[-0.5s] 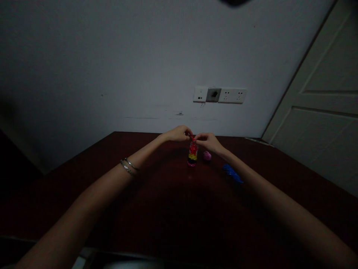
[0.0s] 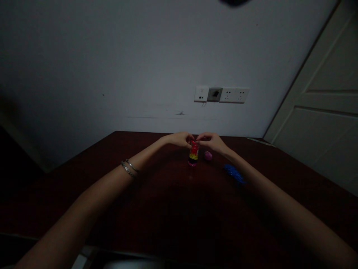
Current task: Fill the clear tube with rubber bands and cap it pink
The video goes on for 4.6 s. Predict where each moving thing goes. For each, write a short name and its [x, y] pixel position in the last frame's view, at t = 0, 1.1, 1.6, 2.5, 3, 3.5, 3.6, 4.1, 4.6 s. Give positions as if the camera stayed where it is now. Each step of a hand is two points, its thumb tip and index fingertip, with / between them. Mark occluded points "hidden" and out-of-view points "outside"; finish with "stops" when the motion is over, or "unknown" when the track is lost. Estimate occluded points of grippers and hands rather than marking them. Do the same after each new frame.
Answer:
clear plastic tube: [194, 153] [193, 155] [194, 154] [211, 156] stops
bunch of blue rubber bands: hidden hidden hidden hidden [227, 168] [227, 166] [228, 165] [226, 141] [215, 144]
left hand: [193, 150]/[196, 146] [196, 154]/[197, 152] [195, 154]/[196, 152] [214, 155]/[214, 153] [216, 157]/[217, 154] [215, 156]/[217, 152] [215, 157]/[217, 152] [214, 157]/[216, 155] [214, 158]/[217, 155]
right hand: [197, 143]/[197, 142] [186, 141]/[192, 147] unknown

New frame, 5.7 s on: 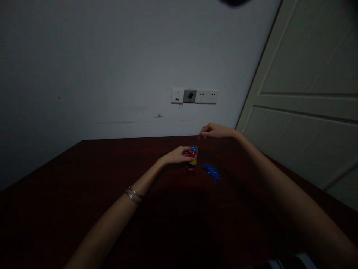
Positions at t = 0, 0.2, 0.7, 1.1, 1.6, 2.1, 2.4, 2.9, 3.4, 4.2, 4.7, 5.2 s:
bunch of blue rubber bands: hidden hidden [213, 170] [216, 174] [216, 175] [210, 142] [197, 144] [197, 147] [195, 148] [197, 149] hidden hidden
left hand: [194, 160]/[196, 155] [194, 160]/[196, 151] [215, 174]/[216, 167] [218, 181]/[215, 174] [214, 177]/[214, 176] [207, 145]/[208, 145] [195, 144]/[196, 144] [195, 146]/[196, 145] [194, 146]/[194, 148] [197, 149]/[196, 150] [197, 149]/[198, 146] [198, 150]/[198, 145]
right hand: [200, 136]/[200, 141] [210, 144]/[210, 149] [226, 167]/[221, 164] [226, 167]/[221, 163] [226, 167]/[220, 163] [226, 167]/[221, 163] [226, 167]/[221, 163] [226, 167]/[221, 163] [226, 167]/[221, 163] [226, 168]/[221, 164] [226, 168]/[221, 164] [221, 169]/[216, 164]

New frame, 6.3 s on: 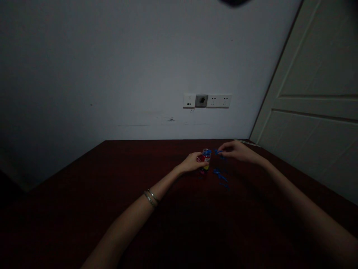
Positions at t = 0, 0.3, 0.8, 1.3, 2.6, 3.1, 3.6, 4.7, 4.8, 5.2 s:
bunch of blue rubber bands: [218, 152] [208, 150] [207, 152] [207, 153] hidden hidden hidden hidden hidden hidden
bunch of blue rubber bands: [220, 176] [220, 176] [220, 176] [220, 176] [220, 175] [224, 184] [225, 184] [223, 178] [224, 166] [210, 150]
left hand: [208, 164]/[207, 159] [208, 164]/[207, 159] [209, 164]/[206, 161] [209, 164]/[206, 162] [199, 180]/[200, 179] [214, 191]/[212, 188] [211, 193]/[213, 194] [223, 175]/[222, 177] [223, 165]/[222, 165] [211, 150]/[210, 149]
right hand: [219, 154]/[218, 155] [209, 150]/[207, 151] [202, 144]/[204, 153] [202, 143]/[204, 155] [217, 165]/[213, 168] [224, 175]/[221, 180] [231, 180]/[223, 176] [230, 186]/[227, 188] stops

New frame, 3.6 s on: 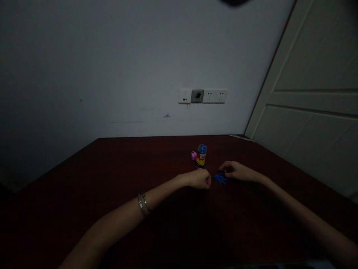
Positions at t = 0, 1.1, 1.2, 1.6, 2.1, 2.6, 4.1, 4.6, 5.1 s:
bunch of blue rubber bands: [220, 179] [218, 173] [219, 161] [205, 146] [204, 148] hidden hidden hidden hidden
small pinch of blue rubber bands: hidden [222, 178] [220, 179] [219, 179] [210, 145] [203, 146] hidden hidden hidden
left hand: [207, 188]/[209, 189] [218, 171]/[217, 172] [218, 160]/[218, 160] [207, 146]/[206, 145] [205, 140]/[203, 147] [206, 158]/[203, 154] [203, 161]/[202, 148] [190, 176]/[190, 172] [183, 171]/[187, 174]
right hand: [226, 175]/[219, 171] [225, 181]/[222, 183] [224, 181]/[222, 183] [225, 181]/[223, 183] [212, 145]/[211, 146] [204, 145]/[203, 146] [208, 140]/[206, 145] [210, 171]/[206, 168] [207, 170]/[207, 172]

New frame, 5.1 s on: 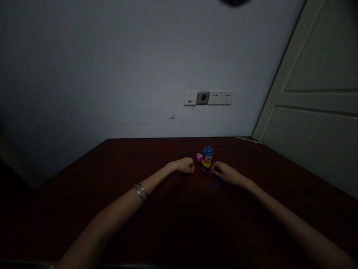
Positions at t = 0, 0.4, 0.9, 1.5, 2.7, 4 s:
blue rubber band: [211, 171] [220, 158] [211, 146] hidden hidden hidden
small pinch of blue rubber bands: [217, 185] [217, 185] [217, 185] [217, 185] [212, 183] [208, 146]
left hand: [189, 172]/[192, 175] [193, 152]/[196, 151] [207, 148]/[212, 144] [199, 144]/[203, 143] [207, 183]/[205, 184] [204, 184]/[202, 186]
right hand: [213, 172]/[213, 174] [223, 158]/[223, 159] [213, 146]/[213, 149] [220, 142]/[217, 145] [215, 184]/[214, 184] [208, 145]/[208, 146]

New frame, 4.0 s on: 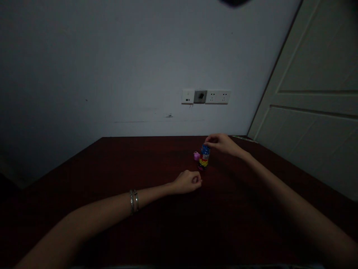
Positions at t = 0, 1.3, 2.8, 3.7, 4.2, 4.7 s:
clear plastic tube: [204, 158] [205, 157] [190, 160] stops
left hand: [201, 183]/[199, 184] [210, 163]/[206, 158] [196, 169]/[193, 155] [195, 148]/[195, 148] [201, 150]/[201, 149] [198, 149]/[200, 150]
right hand: [205, 143]/[205, 145] [203, 141]/[204, 148] [207, 164]/[205, 167] [208, 168]/[204, 166] [208, 168]/[205, 170] [208, 168]/[205, 170]

